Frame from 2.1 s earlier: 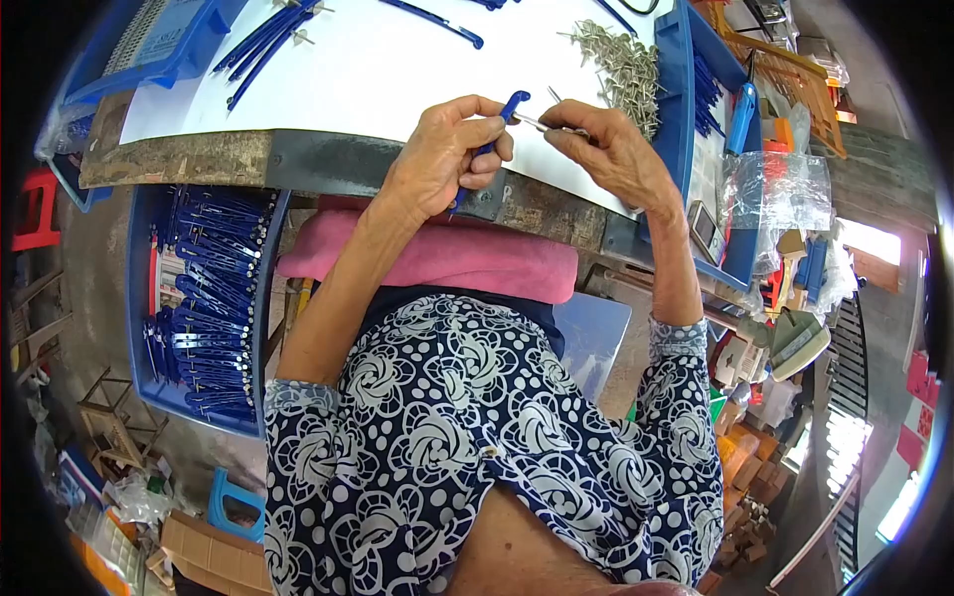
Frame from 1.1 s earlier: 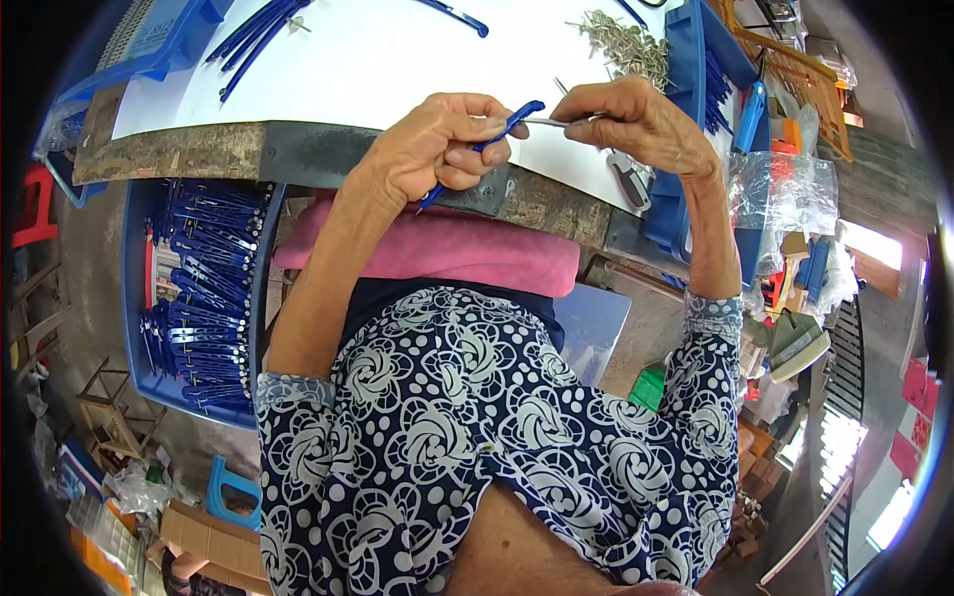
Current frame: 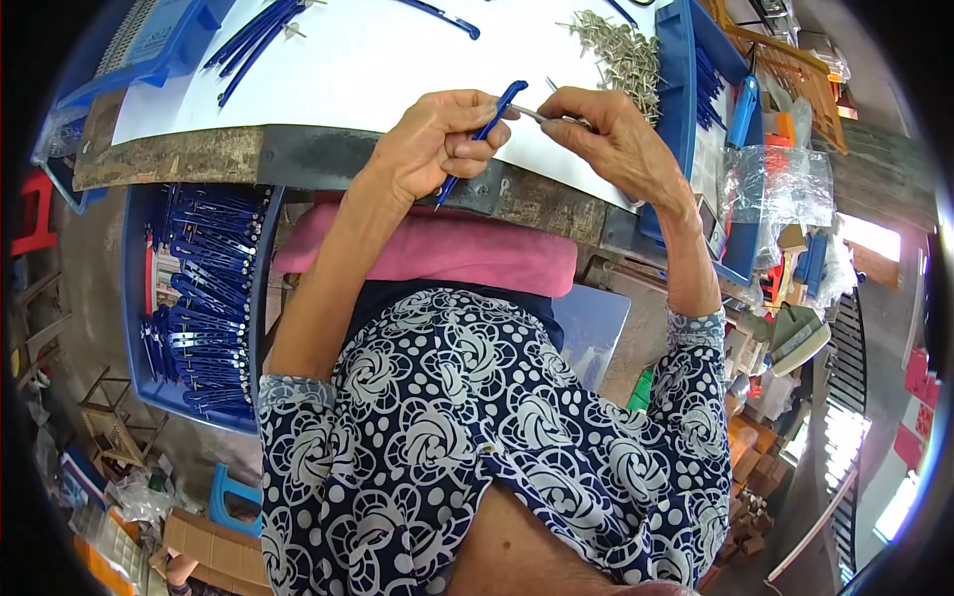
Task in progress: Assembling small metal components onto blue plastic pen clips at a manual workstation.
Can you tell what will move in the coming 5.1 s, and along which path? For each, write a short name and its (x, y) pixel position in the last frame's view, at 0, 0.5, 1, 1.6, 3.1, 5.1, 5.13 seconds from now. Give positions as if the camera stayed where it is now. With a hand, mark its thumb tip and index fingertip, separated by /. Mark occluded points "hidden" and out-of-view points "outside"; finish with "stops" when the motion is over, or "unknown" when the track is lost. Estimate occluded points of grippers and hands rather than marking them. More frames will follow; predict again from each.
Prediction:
blue plastic pen clip: (480, 139) (483, 123) (475, 120) (478, 119) (489, 136) (471, 119) (471, 118)
thin pointed metal tool: (543, 119) (519, 115) (513, 122) (519, 107) (554, 106) (535, 122) (536, 120)
left hand: (492, 106)/(516, 110) (493, 93)/(504, 95) (478, 89)/(493, 90) (475, 89)/(494, 92) (507, 107)/(523, 121) (473, 85)/(490, 92) (471, 85)/(490, 92)
right hand: (550, 126)/(548, 123) (521, 122)/(522, 116) (515, 127)/(516, 121) (526, 113)/(521, 106) (565, 113)/(558, 121) (537, 132)/(535, 126) (539, 128)/(538, 121)

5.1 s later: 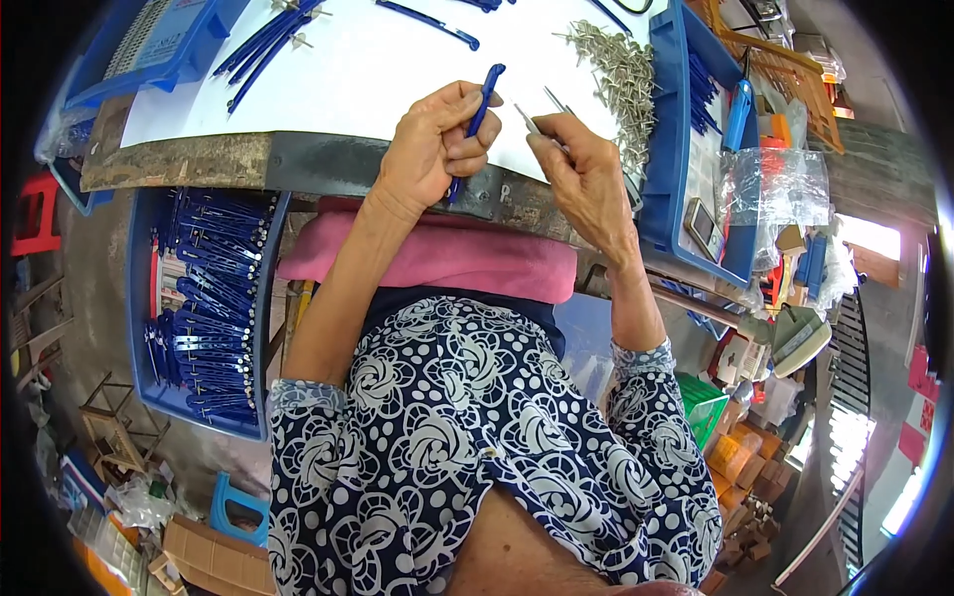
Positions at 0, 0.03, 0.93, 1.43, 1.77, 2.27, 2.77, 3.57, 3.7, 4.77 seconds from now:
blue plastic pen clip: (473, 127) (472, 126) (480, 130) (490, 137) (494, 143) (497, 142) (500, 142) (529, 134) (530, 135) (524, 142)
thin pointed metal tool: (534, 128) (535, 127) (545, 121) (538, 108) stops
small metal component: hidden hidden (551, 108) (532, 120) (535, 124) (534, 129) (536, 130) (548, 142) (548, 143) (548, 155)
left hand: (474, 94)/(490, 101) (472, 94)/(490, 101) (480, 96)/(500, 101) (501, 111)/(510, 109) (508, 119)/(515, 117) (510, 122)/(519, 122) (518, 126)/(526, 123) (533, 139)/(539, 139) (536, 140)/(538, 138) (539, 147)/(531, 145)
right hand: (536, 139)/(534, 133) (538, 135)/(537, 128) (565, 121)/(556, 108) (544, 127)/(519, 118) (539, 138)/(527, 127) (538, 143)/(527, 132) (542, 145)/(530, 136) (549, 157)/(550, 137) (550, 160)/(549, 137) (549, 163)/(552, 149)

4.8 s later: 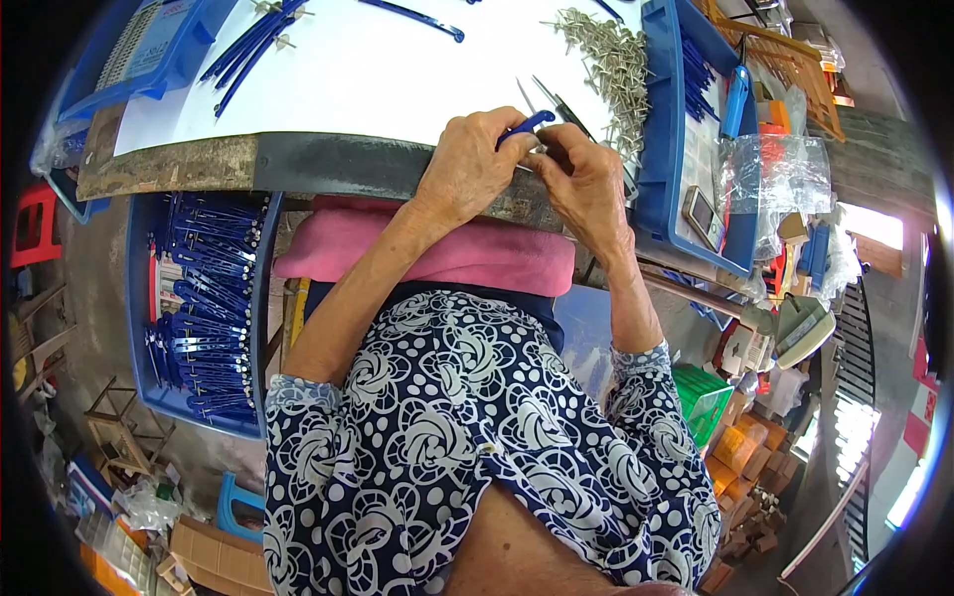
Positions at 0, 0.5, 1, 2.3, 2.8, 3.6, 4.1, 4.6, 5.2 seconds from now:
blue plastic pen clip: (511, 134) (521, 129) (529, 122) (533, 117) (530, 117) (531, 117) (524, 119) (503, 124) (496, 121)
small metal component: (537, 146) hidden hidden hidden hidden hidden hidden hidden (519, 139)
right hand: (538, 155)/(540, 140) (544, 149)/(541, 142) (541, 143)/(534, 139) (560, 135)/(533, 147) (558, 136)/(538, 143) (548, 136)/(532, 142) (543, 137)/(528, 148) (530, 141)/(517, 148) (511, 147)/(510, 143)

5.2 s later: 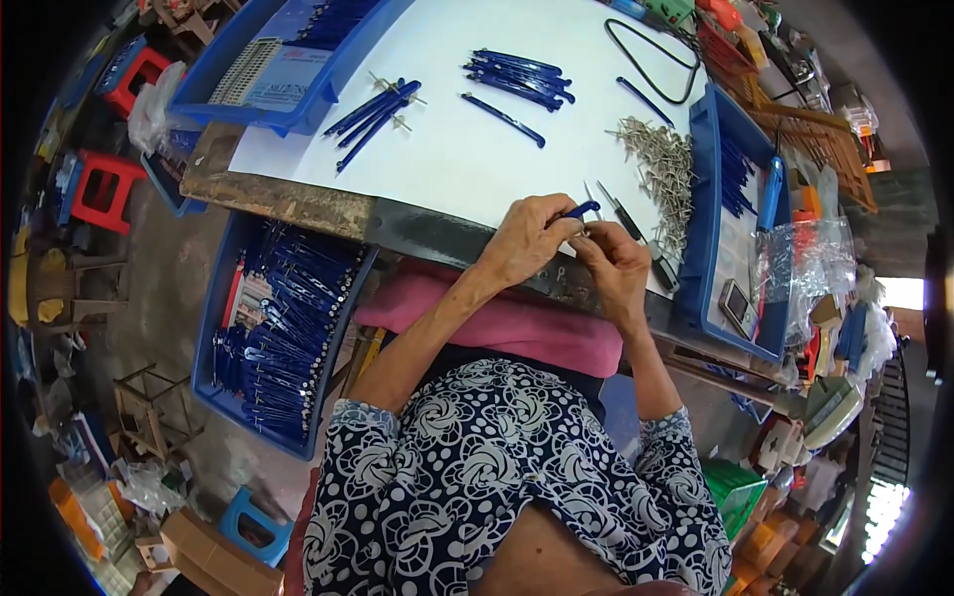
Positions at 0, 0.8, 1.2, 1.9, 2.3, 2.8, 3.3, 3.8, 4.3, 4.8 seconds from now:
blue plastic pen clip: (566, 216) (561, 213) (560, 211) (557, 224) (583, 204) (587, 204) (598, 192) (582, 198) (570, 201) (557, 197)
small metal component: (583, 232) (574, 231) (573, 222) (589, 209) (571, 246) (585, 243) (619, 198) (595, 202) (583, 201) (575, 198)
left hand: (577, 225)/(574, 231) (570, 224)/(564, 218) (566, 222)/(563, 216) (568, 209)/(574, 201) (603, 178)/(603, 153) (608, 167)/(604, 131) (610, 180)/(613, 164) (590, 215)/(580, 202) (573, 215)/(570, 204) (558, 209)/(557, 205)
right hand: (576, 239)/(576, 235) (585, 226)/(567, 233) (574, 230)/(573, 225) (595, 217)/(582, 223) (575, 251)/(576, 241) (595, 245)/(590, 233) (620, 212)/(621, 197) (589, 210)/(595, 195) (583, 214)/(581, 195) (567, 205)/(574, 189)

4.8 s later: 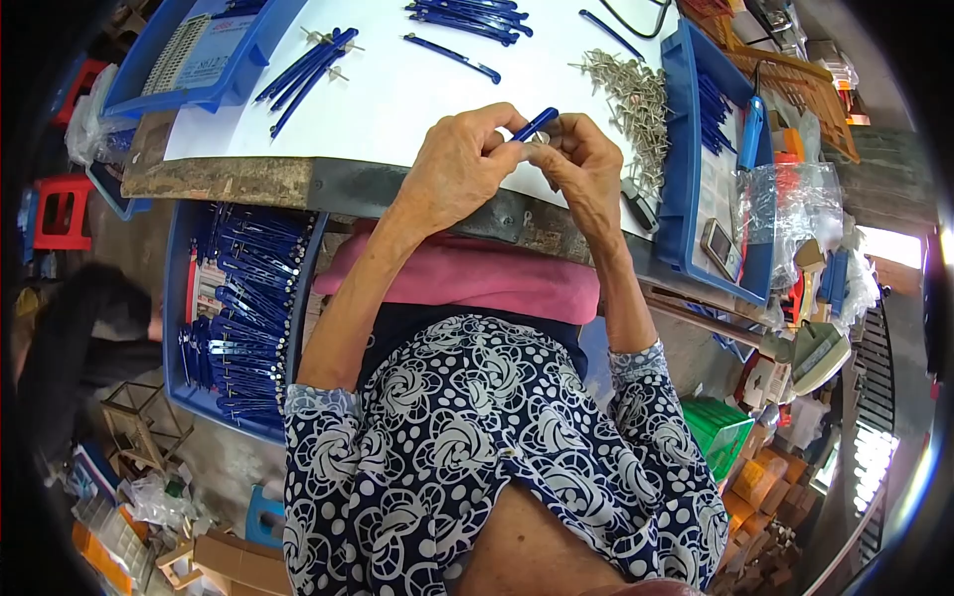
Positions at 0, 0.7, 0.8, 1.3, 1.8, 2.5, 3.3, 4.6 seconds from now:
blue plastic pen clip: (519, 136) (504, 137) (490, 126) (365, 102) (380, 96) (331, 102) (307, 107) (314, 108)
small metal component: (540, 137) (521, 142) (512, 130) (371, 80) (384, 72) (322, 83) (298, 91) (304, 95)
blue plastic pen clip: (298, 98) (298, 98) (298, 98) (298, 98) (298, 98) (298, 98) (321, 97) (338, 104)
left hand: (520, 149)/(519, 145) (502, 147)/(505, 143) (488, 138)/(489, 133) (374, 112)/(367, 99) (388, 103)/(381, 91) (334, 109)/(323, 104) (315, 113)/(302, 109) (321, 117)/(309, 115)
right hand: (531, 145)/(538, 127) (532, 139)/(517, 134) (533, 136)/(521, 127) (517, 168)/(514, 150) (513, 172)/(508, 155) (365, 85)/(360, 66) (349, 74)/(365, 69) (366, 61)/(372, 58)

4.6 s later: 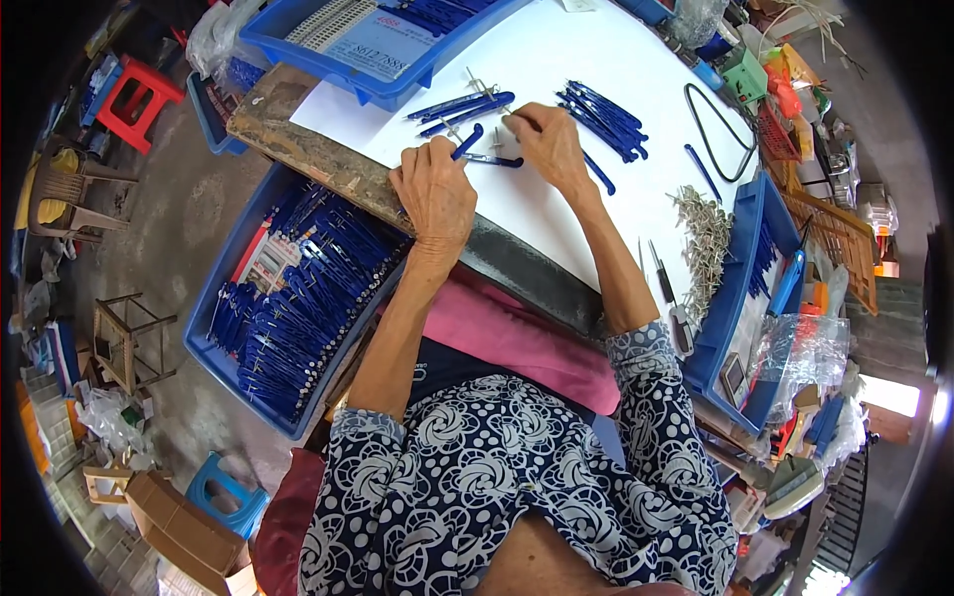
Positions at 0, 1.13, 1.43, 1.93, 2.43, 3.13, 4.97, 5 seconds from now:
blue plastic pen clip: (459, 150) (466, 149) (465, 149) (466, 151) (467, 88) (468, 99) stops
left hand: (461, 161)/(454, 155) (466, 162)/(459, 153) (468, 160)/(460, 151) (468, 161)/(461, 148) (469, 95)/(471, 82) (479, 105)/(473, 96) (493, 119)/(482, 85) (501, 118)/(490, 84)
right hand: (514, 128)/(516, 125) (504, 77)/(506, 78) (492, 75)/(493, 75) (516, 87)/(517, 78) (544, 186)/(546, 175) (514, 155)/(513, 147) unknown

